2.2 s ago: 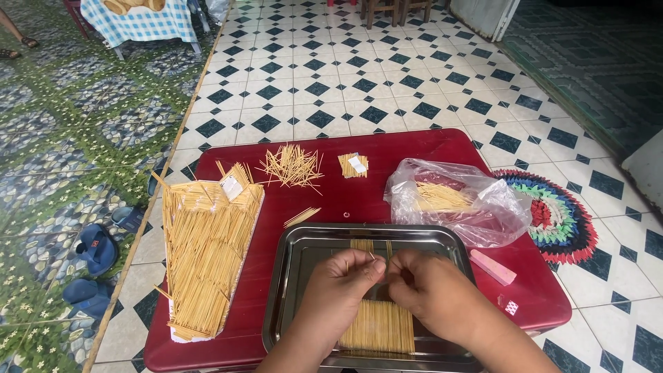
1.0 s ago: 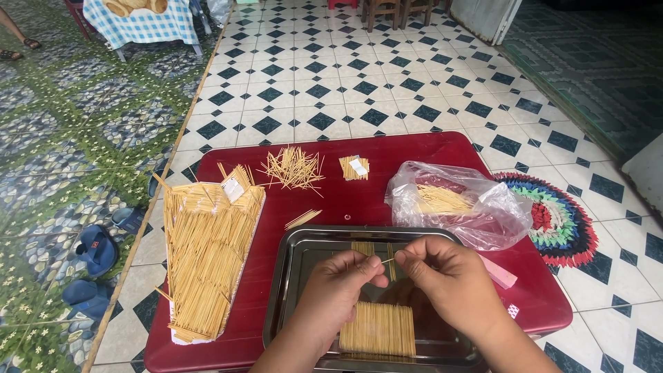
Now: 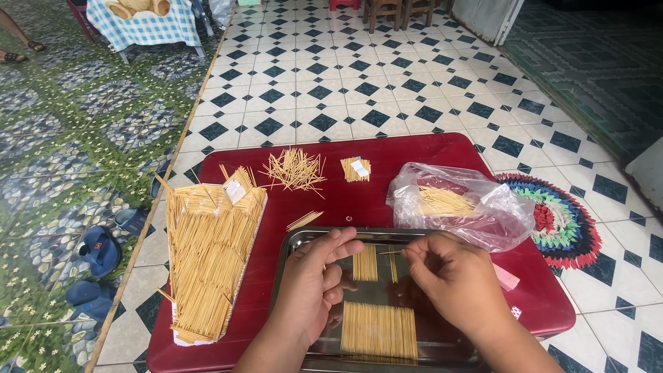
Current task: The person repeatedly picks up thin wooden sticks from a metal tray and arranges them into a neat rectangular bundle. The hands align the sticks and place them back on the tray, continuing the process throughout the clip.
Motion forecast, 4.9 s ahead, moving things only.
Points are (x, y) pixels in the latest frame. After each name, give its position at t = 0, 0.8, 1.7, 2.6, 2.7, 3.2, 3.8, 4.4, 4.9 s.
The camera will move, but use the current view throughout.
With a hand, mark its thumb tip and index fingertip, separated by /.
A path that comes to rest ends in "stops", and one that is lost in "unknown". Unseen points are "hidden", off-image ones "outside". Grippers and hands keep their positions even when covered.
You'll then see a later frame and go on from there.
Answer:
thin wooden toothpick: (393, 253) (394, 250) (380, 262) (377, 263) (377, 263) hidden hidden hidden hidden
left hand: (338, 232)/(357, 233) (340, 236)/(357, 232) (347, 238)/(358, 234) (371, 269)/(375, 242) (373, 273)/(376, 244) (373, 275)/(376, 245) (371, 272)/(376, 246) (375, 277)/(376, 244) (379, 275)/(376, 242)
right hand: (411, 256)/(411, 256) (403, 256)/(409, 259) (388, 272)/(392, 272) (383, 280)/(388, 279) (381, 280)/(388, 281) (383, 282)/(388, 280) (388, 283)/(378, 281) (393, 285)/(378, 278) (393, 287)/(380, 279)

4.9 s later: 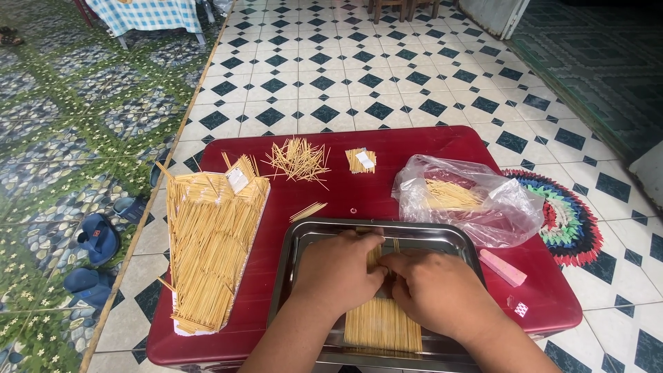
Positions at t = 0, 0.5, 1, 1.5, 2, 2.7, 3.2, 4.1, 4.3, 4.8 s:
left hand: (384, 268)/(381, 235) (381, 267)/(379, 239) (378, 267)/(377, 250) (382, 265)/(377, 247) (381, 265)/(377, 249) (383, 265)/(379, 242) (384, 265)/(379, 241) (383, 264)/(378, 245) (382, 264)/(379, 244) (384, 265)/(379, 235)
right hand: (397, 281)/(383, 272) (402, 272)/(384, 246) (400, 269)/(386, 249) (401, 269)/(389, 245) (399, 270)/(387, 251) (400, 278)/(390, 253) (400, 280)/(388, 254) (400, 271)/(388, 246) stops

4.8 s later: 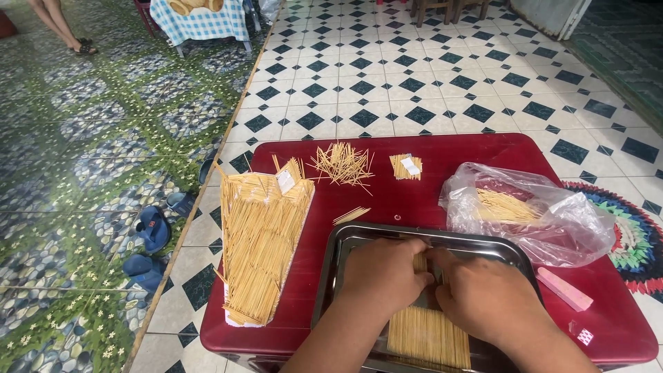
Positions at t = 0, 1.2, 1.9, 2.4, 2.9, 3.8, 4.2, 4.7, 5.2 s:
right hand: (446, 285)/(434, 257) (446, 286)/(433, 256) (446, 293)/(427, 255) (444, 298)/(428, 267) (446, 302)/(431, 276) (448, 304)/(430, 273) (447, 292)/(427, 256) (443, 292)/(427, 257) (447, 298)/(429, 272)

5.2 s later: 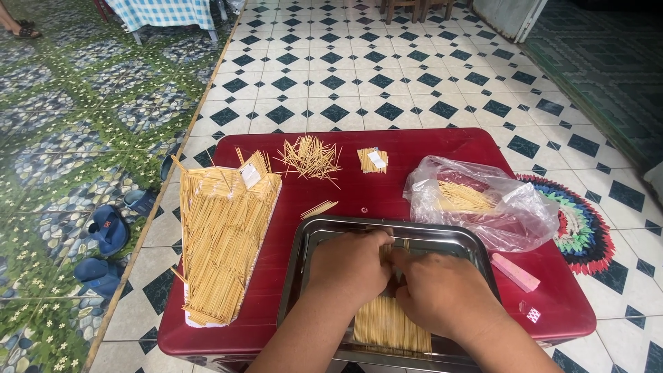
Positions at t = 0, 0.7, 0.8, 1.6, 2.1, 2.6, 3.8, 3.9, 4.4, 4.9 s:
left hand: (386, 262)/(390, 240) (386, 262)/(390, 240) (384, 262)/(391, 242) (385, 262)/(390, 241) (387, 259)/(389, 234) (360, 274)/(372, 255) (366, 281)/(376, 259) (367, 280)/(376, 259) (369, 265)/(385, 244) (390, 269)/(413, 256)
right hand: (409, 286)/(393, 262) (408, 284)/(395, 267) (406, 283)/(397, 271) (409, 286)/(397, 269) (407, 283)/(395, 256) (408, 288)/(388, 266) (408, 293)/(404, 291) (406, 294)/(402, 289) (430, 267)/(415, 247) (402, 273)/(391, 236)

